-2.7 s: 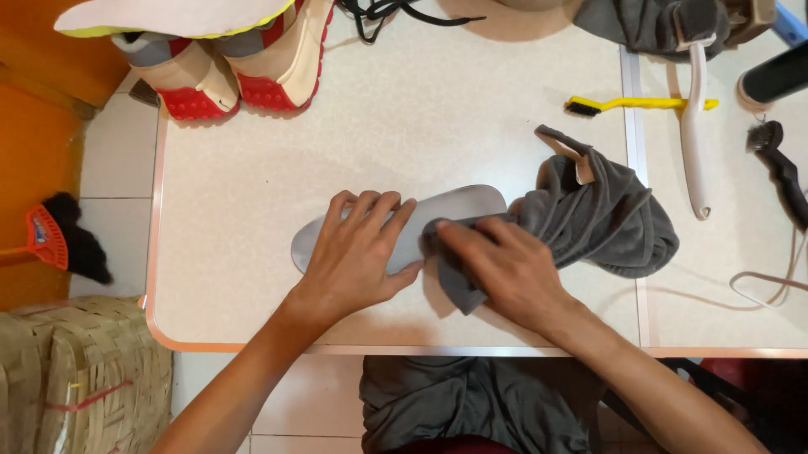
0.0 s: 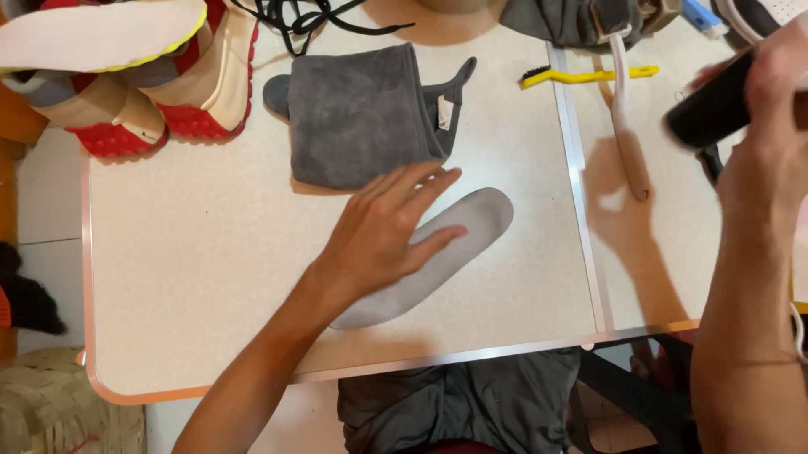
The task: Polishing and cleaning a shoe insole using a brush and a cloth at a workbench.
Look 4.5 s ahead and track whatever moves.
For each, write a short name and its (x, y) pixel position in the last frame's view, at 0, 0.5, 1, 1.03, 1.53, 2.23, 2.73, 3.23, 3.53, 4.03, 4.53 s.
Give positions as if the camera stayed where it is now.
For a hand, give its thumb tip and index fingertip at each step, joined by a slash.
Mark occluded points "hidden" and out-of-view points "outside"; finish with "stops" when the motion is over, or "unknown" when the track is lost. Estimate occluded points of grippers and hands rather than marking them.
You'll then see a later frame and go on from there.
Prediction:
black pump bottle with white top: (739, 91) (527, 226) (532, 222) (534, 221) (727, 66) (706, 26) stops
long white-handled brush: (622, 95) (622, 95) (622, 95) (622, 95) (622, 95) (628, 93) (593, 242) (585, 266) (598, 270) (608, 270) (615, 280)
left hand: (460, 229)/(452, 174) (261, 429)/(210, 301) unknown
right hand: (757, 65)/(773, 19) (501, 265)/(496, 199) (506, 248)/(510, 198) (507, 247)/(512, 194) (748, 85)/(746, 88) (618, 88)/(644, 84) (596, 253)/(591, 208) (585, 284)/(552, 235) (594, 287)/(555, 235) (602, 280)/(553, 233) (599, 278)/(555, 229)

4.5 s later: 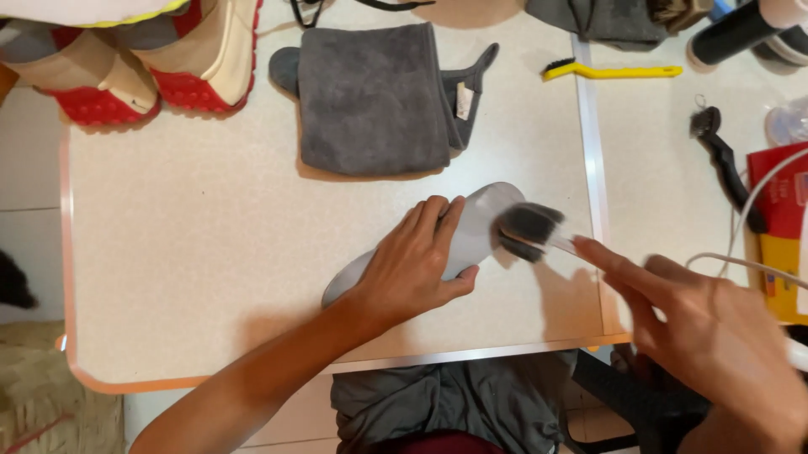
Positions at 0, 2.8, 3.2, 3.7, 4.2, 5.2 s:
long white-handled brush: (644, 288) outside outside outside outside (647, 264)
right hand: (620, 282)/(579, 230) outside outside outside outside (619, 277)/(555, 222)

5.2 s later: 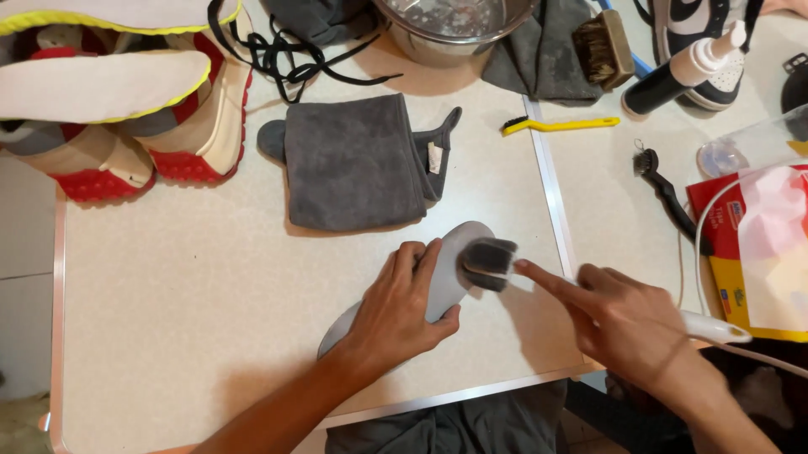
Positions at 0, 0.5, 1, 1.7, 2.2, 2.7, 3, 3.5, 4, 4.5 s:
grey shoe insole: (414, 296) (418, 298) (431, 329) (436, 320) (434, 324) (427, 326) (431, 325) stops
long white-handled brush: (603, 298) (623, 309) (617, 293) (624, 241) (590, 255) (585, 236) (626, 227) (604, 256) (621, 222) (623, 235)
left hand: (456, 310)/(439, 240) (457, 313)/(442, 243) (463, 298)/(455, 265) (459, 281)/(466, 236) (467, 293)/(462, 228) (464, 302)/(465, 248) (463, 300)/(460, 238) (465, 300)/(470, 252) (467, 299)/(475, 245) (467, 299)/(469, 243)
right hand: (585, 310)/(522, 263) (572, 311)/(535, 268) (569, 284)/(547, 259) (565, 244)/(555, 235) (535, 267)/(529, 255) (536, 259)/(530, 243) (560, 246)/(563, 233) (549, 281)/(544, 275) (559, 249)/(557, 237) (553, 251)/(557, 246)

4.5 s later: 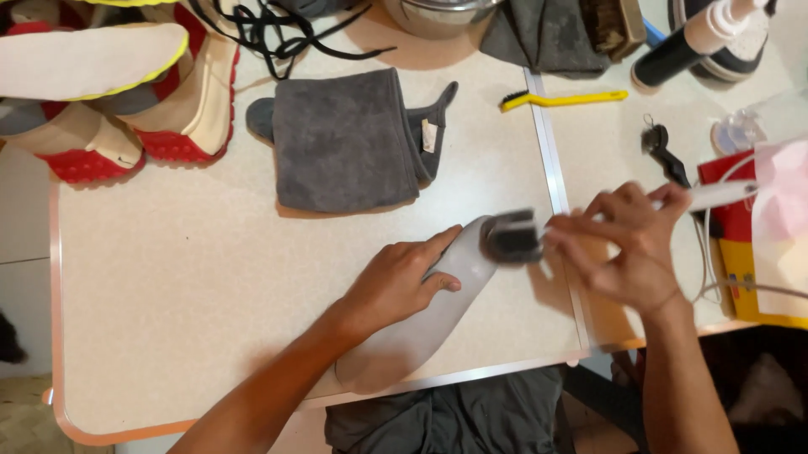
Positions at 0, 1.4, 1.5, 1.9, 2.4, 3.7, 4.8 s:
grey shoe insole: (425, 310) (438, 292) stops
long white-handled brush: (619, 214) (647, 217) (619, 215) (609, 222) (609, 228) (632, 226) (585, 152)
left hand: (457, 283)/(460, 225) (467, 279)/(457, 211) (467, 264)/(454, 196) (444, 220)/(445, 182) (412, 194)/(418, 170) (492, 280)/(461, 213) (484, 291)/(462, 223)
right hand: (546, 233)/(551, 228) (615, 195)/(626, 220) (593, 192)/(602, 216) (583, 209)/(591, 221) (578, 213)/(586, 225) (599, 192)/(605, 228) (518, 172)/(554, 204)

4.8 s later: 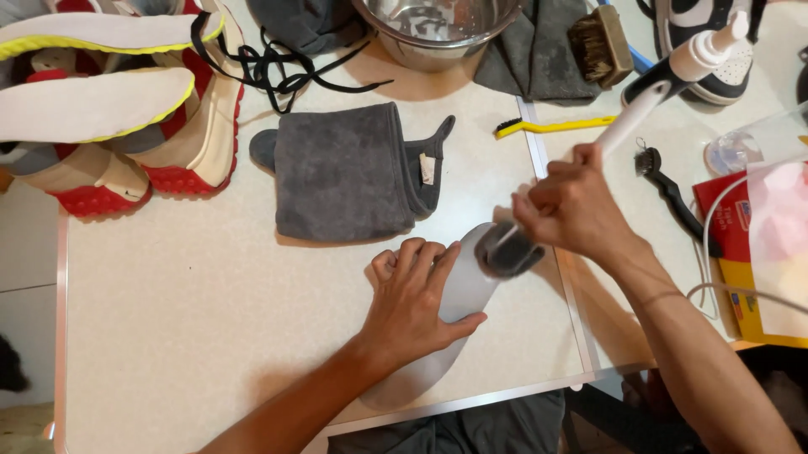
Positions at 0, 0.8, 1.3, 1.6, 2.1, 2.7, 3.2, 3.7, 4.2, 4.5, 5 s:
long white-handled brush: (574, 177) (586, 178) (559, 158) (571, 148) (586, 144) (552, 176) (537, 176) (549, 173) (569, 160) (577, 177) (548, 184)
left hand: (479, 315)/(456, 248) (479, 314)/(454, 246) (475, 311)/(452, 243) (477, 315)/(453, 248) (479, 310)/(445, 253) (479, 307)/(442, 259) (482, 305)/(443, 255) (482, 307)/(444, 270) stops
right hand: (509, 197)/(547, 227) (522, 195)/(557, 227) (501, 191)/(525, 203) (510, 180)/(528, 196) (528, 174)/(542, 193) (496, 200)/(518, 232) (482, 210)/(504, 220) (493, 197)/(509, 215) (512, 189)/(526, 206) (513, 201)/(533, 220) (490, 212)/(511, 238)

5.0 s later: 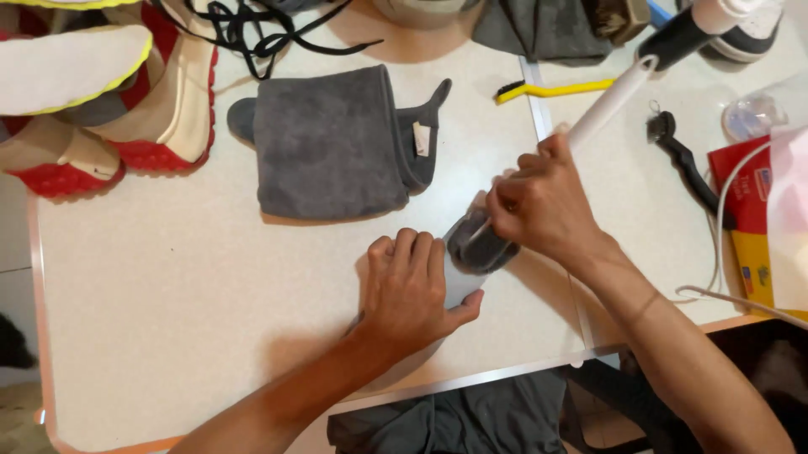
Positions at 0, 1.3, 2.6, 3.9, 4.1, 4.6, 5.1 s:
grey cloth with hanging loop: (336, 143) (336, 143) (336, 143) (343, 141) (342, 141) (342, 139) (398, 155)
long white-handled brush: (555, 156) (605, 149) (577, 184) (602, 128) (601, 128) (612, 111) (630, 112)
left hand: (479, 288)/(439, 250) (475, 289)/(438, 242) (475, 297)/(443, 247) (379, 201)/(370, 165) (377, 202)/(370, 165) (357, 203)/(367, 170) (399, 203)/(398, 172)
right hand: (491, 187)/(514, 215) (535, 169)/(548, 198) (515, 203)/(528, 229) (593, 126)/(620, 104) (587, 127)/(613, 104) (597, 100)/(617, 81) (522, 160)/(527, 130)

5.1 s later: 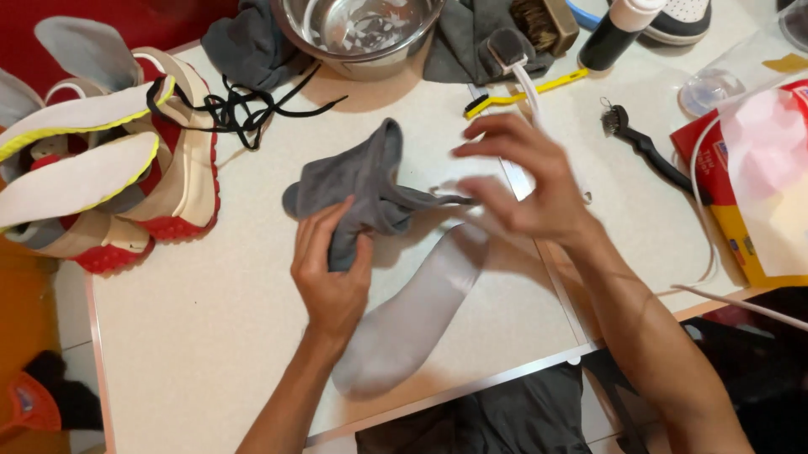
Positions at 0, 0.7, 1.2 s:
grey cloth with hanging loop: (357, 189) (420, 203) (430, 210)
left hand: (362, 230)/(353, 205) (447, 304)/(416, 242) (446, 312)/(393, 256)
right hand: (454, 176)/(449, 151) (463, 256)/(472, 259) (431, 305)/(407, 251)

